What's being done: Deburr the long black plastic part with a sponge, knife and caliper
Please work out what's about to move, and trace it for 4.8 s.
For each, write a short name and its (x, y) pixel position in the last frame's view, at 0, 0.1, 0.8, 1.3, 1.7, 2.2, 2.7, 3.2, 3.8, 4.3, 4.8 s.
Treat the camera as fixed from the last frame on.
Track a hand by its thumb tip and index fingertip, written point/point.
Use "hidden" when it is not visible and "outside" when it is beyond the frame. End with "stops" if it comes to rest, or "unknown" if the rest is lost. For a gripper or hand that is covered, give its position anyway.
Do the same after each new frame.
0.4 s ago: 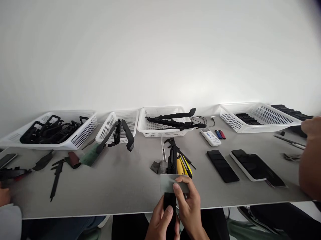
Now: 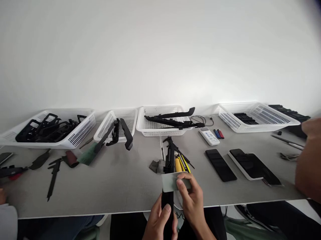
long black plastic part: (168, 192) (166, 177) (164, 175) (165, 176) (165, 192) (163, 194) (156, 180) (167, 176) (162, 184) (161, 183) (170, 185)
white and grey sanding sponge: (176, 182) (169, 188) (170, 187) (165, 188) (169, 183) (166, 184) (188, 185) (172, 189) (177, 182) (176, 186) (180, 197)
left hand: (169, 202)/(175, 194) (168, 201)/(174, 195) (168, 200)/(173, 199) (169, 205)/(173, 205) (170, 206)/(173, 194) (168, 208)/(168, 188) (162, 191)/(162, 187) (166, 201)/(168, 191) (169, 206)/(169, 193) (169, 204)/(168, 191) (174, 220)/(175, 197)
right hand: (175, 186)/(173, 186) (174, 186)/(173, 185) (175, 188)/(173, 186) (170, 188)/(166, 185) (171, 187)/(168, 176) (169, 191)/(165, 181) (194, 186)/(183, 189) (175, 184)/(178, 190) (183, 176)/(181, 179) (181, 177)/(180, 182) (179, 187)/(182, 192)

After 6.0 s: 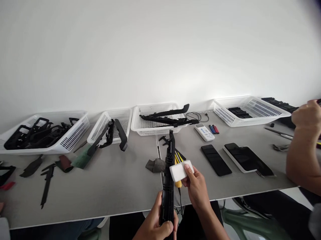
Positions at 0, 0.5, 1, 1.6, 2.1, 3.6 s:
long black plastic part: (168, 185) (161, 186) (157, 179) (160, 178) (161, 174) (161, 183)
white and grey sanding sponge: (182, 171) (173, 176) (169, 191) (163, 191) (164, 188) (169, 199)
left hand: (175, 223)/(173, 193) (169, 212)/(166, 188) (166, 208)/(165, 190) (168, 213)/(170, 196) (168, 214)/(170, 199) (166, 216)/(168, 197)
right hand: (185, 166)/(182, 175) (175, 173)/(175, 183) (172, 189)/(174, 199) (174, 195)/(169, 179) (174, 191)/(170, 183) (178, 196)/(174, 193)

